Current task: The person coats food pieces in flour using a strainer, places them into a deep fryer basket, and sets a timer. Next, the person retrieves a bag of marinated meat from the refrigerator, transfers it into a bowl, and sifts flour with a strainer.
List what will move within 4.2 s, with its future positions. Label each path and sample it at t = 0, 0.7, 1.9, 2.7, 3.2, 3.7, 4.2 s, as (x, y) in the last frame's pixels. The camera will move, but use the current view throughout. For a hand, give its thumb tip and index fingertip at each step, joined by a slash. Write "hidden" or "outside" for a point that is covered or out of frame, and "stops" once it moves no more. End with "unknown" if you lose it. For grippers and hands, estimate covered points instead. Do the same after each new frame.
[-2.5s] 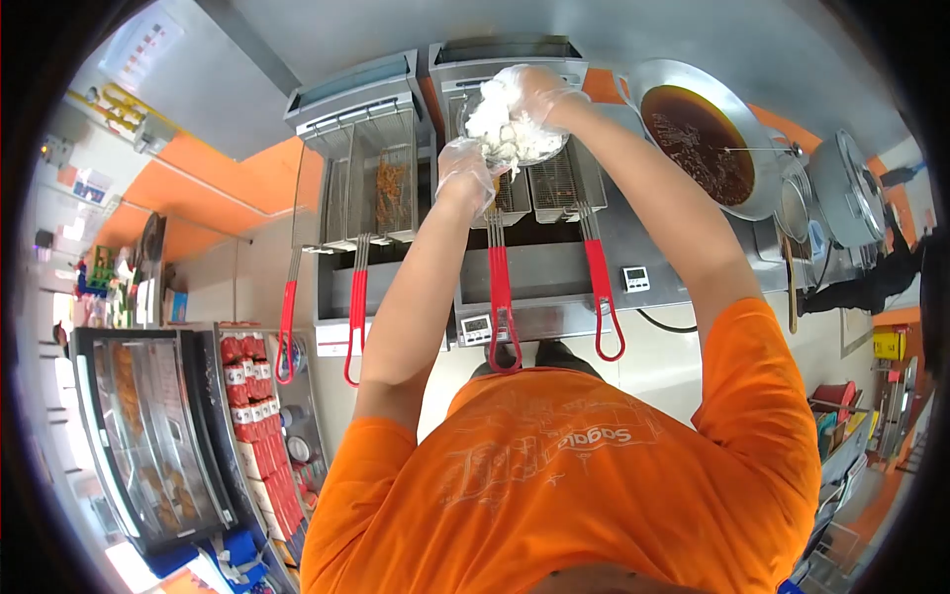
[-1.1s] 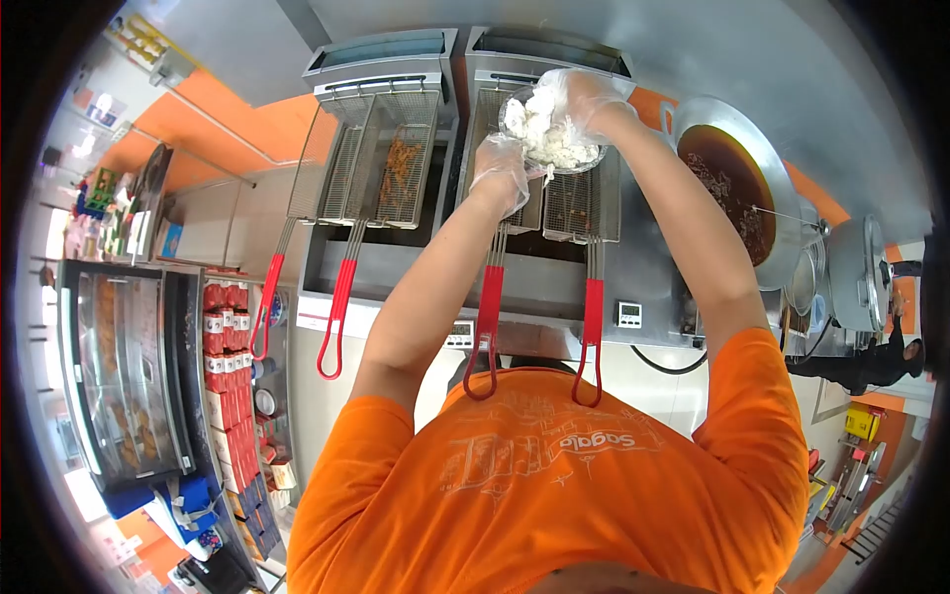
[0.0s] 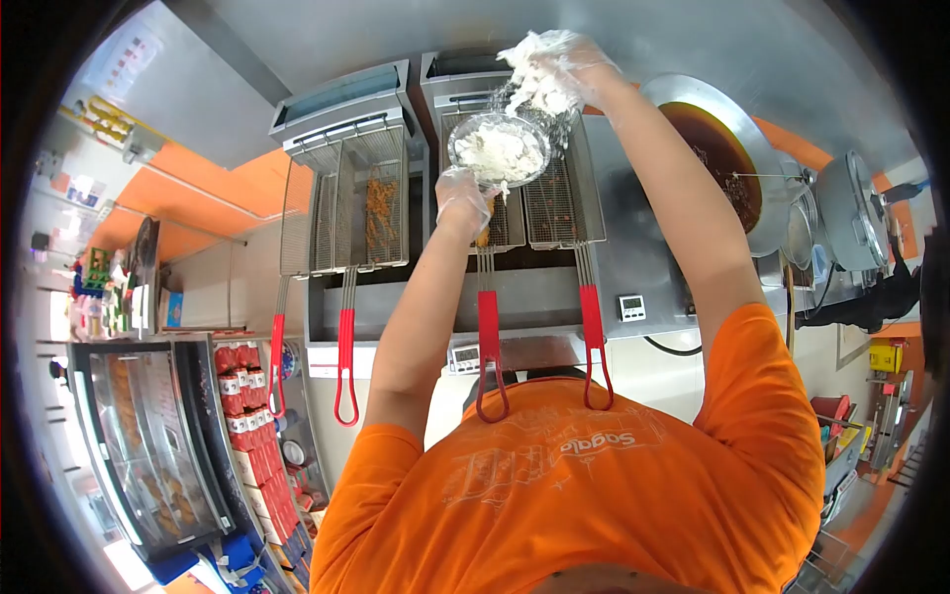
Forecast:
round bowl of flour: (499, 150) (468, 150) (514, 164) (527, 165) (519, 159) (507, 151) (494, 147)
flour-coated food pieces: (537, 77) (543, 171) (503, 166) (515, 152) (507, 160) (502, 149) (550, 125)
left hand: (474, 194)/(473, 181) (441, 176)/(445, 166) (489, 184)/(497, 179) (510, 184)/(512, 179) (493, 172)/(503, 168) (483, 171)/(490, 168) (472, 171)/(475, 170)
right hand: (528, 64)/(524, 59) (542, 150)/(547, 150) (541, 180)/(536, 166) (526, 160)/(512, 136) (529, 185)/(518, 156) (520, 161)/(511, 143) (543, 96)/(540, 90)

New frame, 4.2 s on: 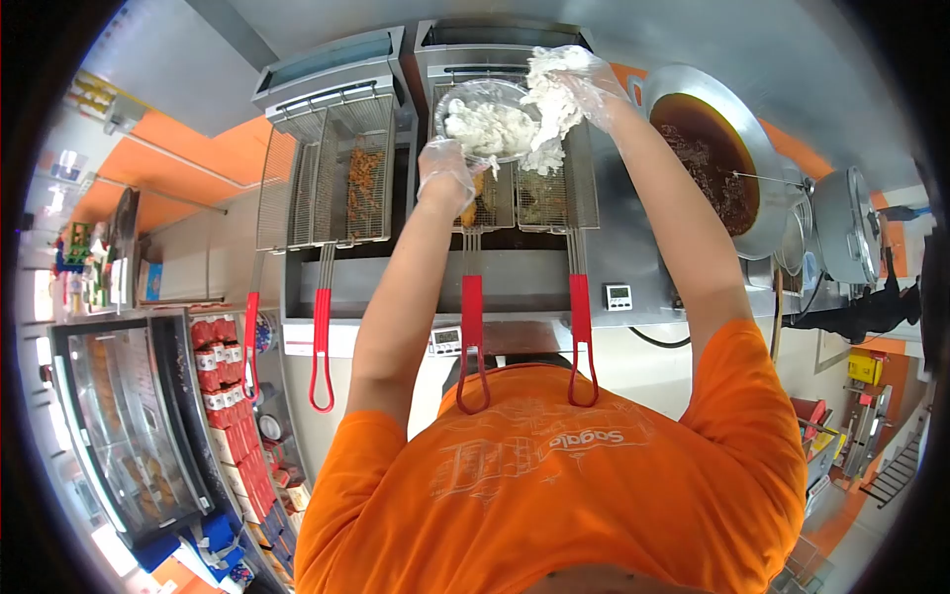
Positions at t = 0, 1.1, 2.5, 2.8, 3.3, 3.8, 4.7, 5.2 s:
round bowl of flour: (488, 122) (513, 130) (495, 134) (510, 142) (479, 142) (504, 143) (431, 142) (352, 282)
flour-coated food pieces: (552, 104) (548, 200) (548, 200) (548, 200) (548, 200) (548, 200) (548, 200) (558, 224)
red-handled wire fryer basket: (557, 190) (557, 190) (557, 190) (557, 190) (557, 190) (557, 190) (551, 190) (552, 212)
left hand: (463, 147)/(467, 145) (480, 152)/(486, 147) (465, 149)/(469, 142) (475, 150)/(481, 148) (453, 156)/(453, 150) (470, 154)/(474, 148) (387, 172)/(396, 159) (359, 360)/(330, 333)
right hand: (547, 72)/(544, 66) (511, 165)/(491, 144) (547, 148)/(539, 128) (535, 156)/(515, 147) (564, 142)/(563, 131) (500, 139)/(500, 131) (558, 301)/(555, 305) (548, 325)/(552, 334)

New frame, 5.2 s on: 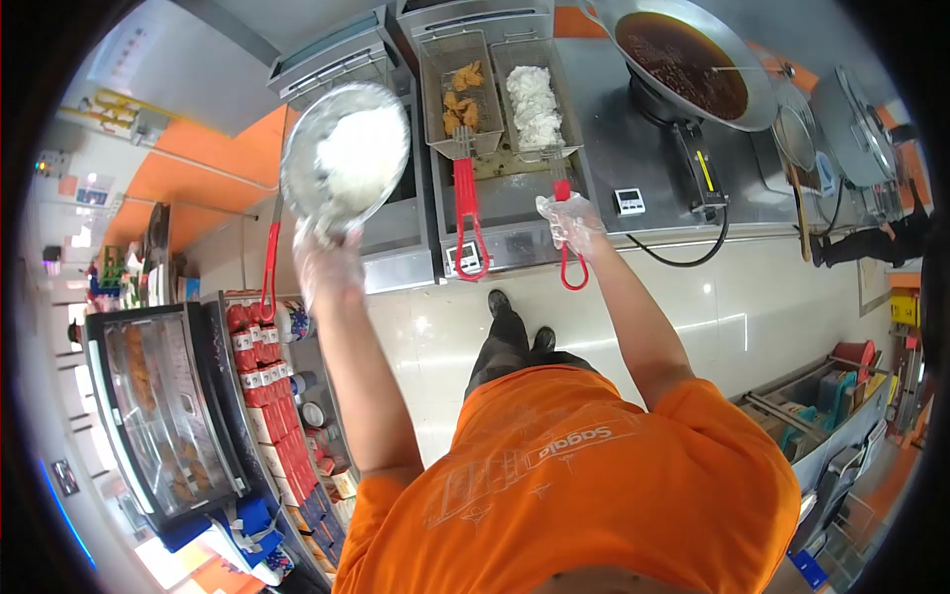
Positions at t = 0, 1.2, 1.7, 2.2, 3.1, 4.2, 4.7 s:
round bowl of flour: (347, 154) (293, 424) (312, 448) (278, 397) (218, 331) (153, 269) (146, 291)
red-handled wire fryer basket: (460, 107) (460, 107) (460, 107) (406, 104) (156, 150) (140, 280) (144, 284)
bunch of golden fried chicken pieces: (463, 101) (463, 101) (463, 101) (392, 103) (151, 163) (121, 279) (117, 281)
left hand: (355, 228)/(329, 204) (305, 457)/(304, 452) (323, 472)/(325, 468) (287, 424)/(285, 420) (214, 351)/(218, 346) (153, 277)/(156, 278) (145, 294)/(148, 296)
right hand: (544, 199)/(551, 209) (477, 151)/(493, 181) (435, 98)/(459, 93) (438, 176)/(450, 166) (169, 236)/(175, 237) (128, 259)/(130, 256) (116, 262)/(120, 254)

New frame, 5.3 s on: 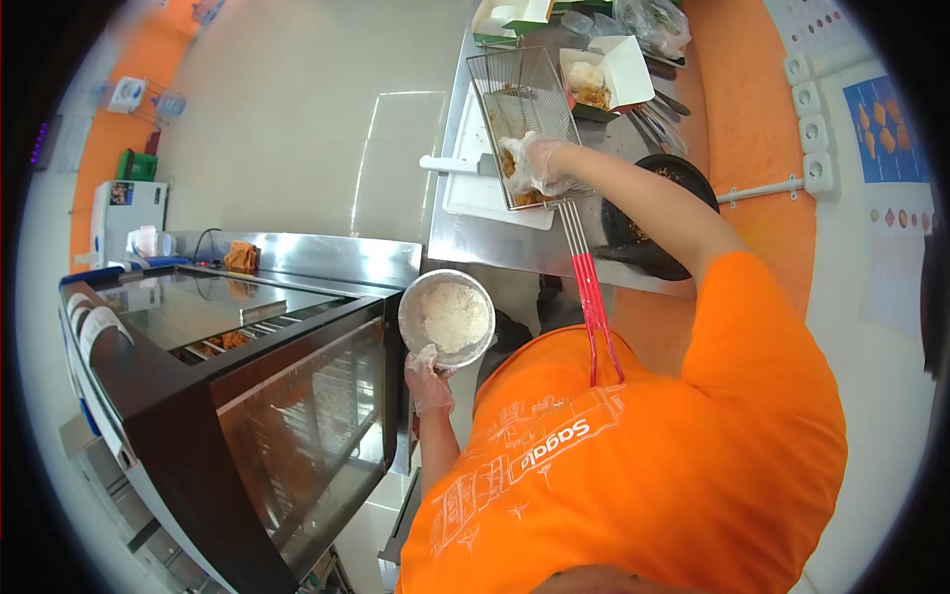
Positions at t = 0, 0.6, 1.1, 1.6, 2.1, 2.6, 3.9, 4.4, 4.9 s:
round bowl of flour: (447, 318) (444, 310) (447, 302) (448, 311) (443, 324) (453, 340) hidden (355, 535) (321, 547)
red-handled wire fryer basket: (525, 126) (525, 126) (525, 126) (525, 126) (525, 126) (525, 126) hidden (244, 571) outside
bunch of golden fried chicken pieces: (514, 160) (516, 159) (607, 135) (638, 215) (638, 215) (638, 215) hidden hidden hidden
small golden fried chicken piece: hidden hidden (552, 194) (552, 194) (545, 189) (671, 221) hidden hidden hidden
left hand: (432, 351)/(427, 340) (428, 343)/(423, 333) (427, 335)/(421, 325) (429, 340)/(427, 331) (428, 357)/(423, 347) (438, 372)/(432, 360) unknown
right hand: (519, 183)/(509, 148) (516, 179)/(513, 155) (599, 135)/(596, 110) (637, 176)/(642, 161) (547, 184)/(547, 178) (660, 204)/(669, 216) unknown

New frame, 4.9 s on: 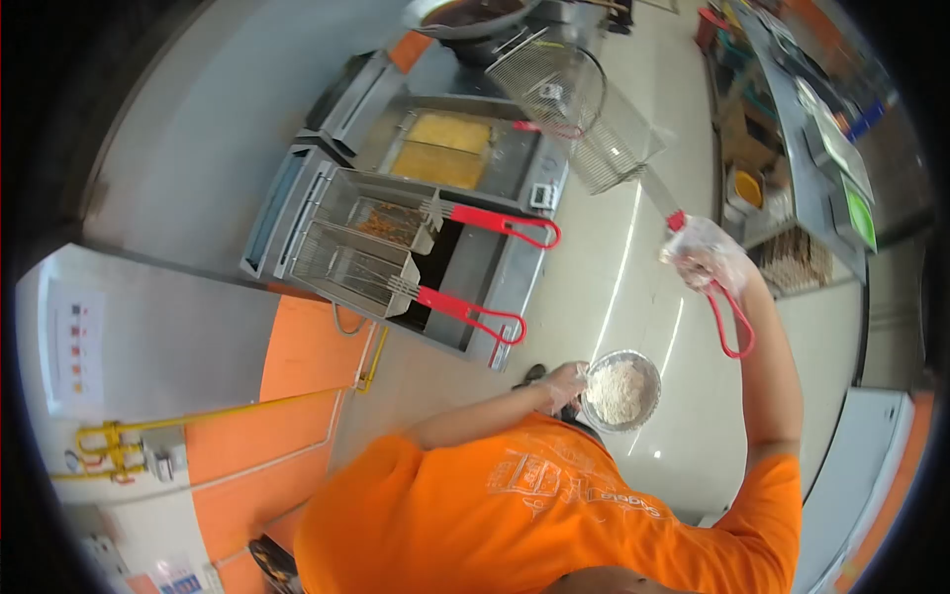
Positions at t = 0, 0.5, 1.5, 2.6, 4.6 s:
round bowl of flour: (620, 391) (623, 274) (612, 227) (848, 259) (690, 269)
red-handled wire fryer basket: (576, 116) (409, 117) (475, 111) stops
left hand: (594, 383)/(600, 376) (598, 290)/(595, 285) (598, 247)/(594, 242) (832, 248)/(827, 244) (693, 294)/(680, 294)
right hand: (671, 255)/(683, 256) (479, 121)/(476, 131) (625, 154)/(624, 158) (861, 256)/(860, 256) (544, 83)/(556, 92)

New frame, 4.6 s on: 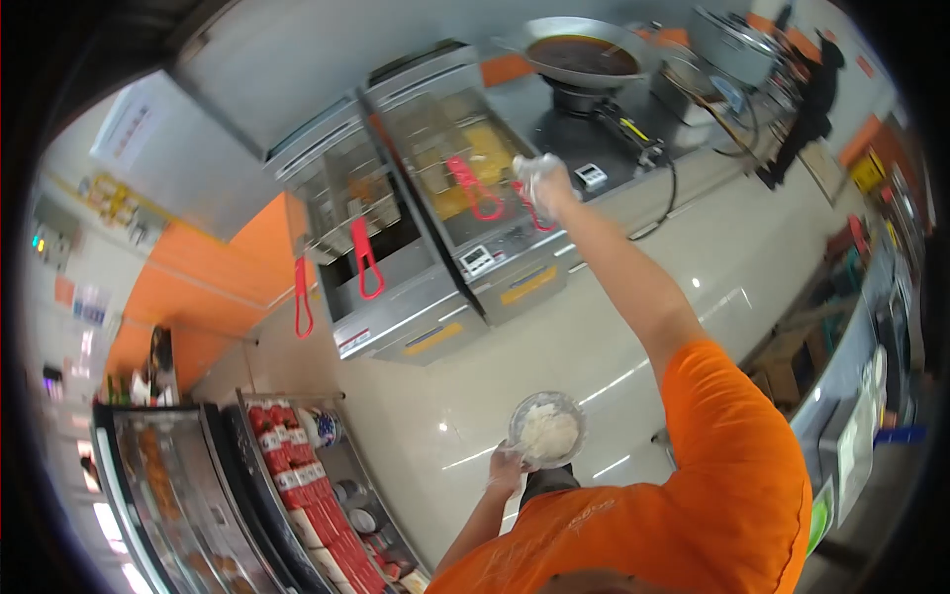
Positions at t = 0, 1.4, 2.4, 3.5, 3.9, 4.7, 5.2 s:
round bowl of flour: (546, 429) (665, 329) (635, 235) (621, 239) stops
left hand: (521, 449)/(518, 439) (490, 283)/(462, 285) (468, 270)/(463, 285) (469, 268)/(466, 287) (479, 258)/(460, 276) (470, 261)/(469, 279) (472, 256)/(468, 275)
right hand: (519, 163)/(525, 180) (686, 343)/(684, 350) (653, 233)/(659, 239) (638, 236)/(645, 244) (641, 227)/(646, 237) (634, 229)/(642, 243) (637, 232)/(644, 247)

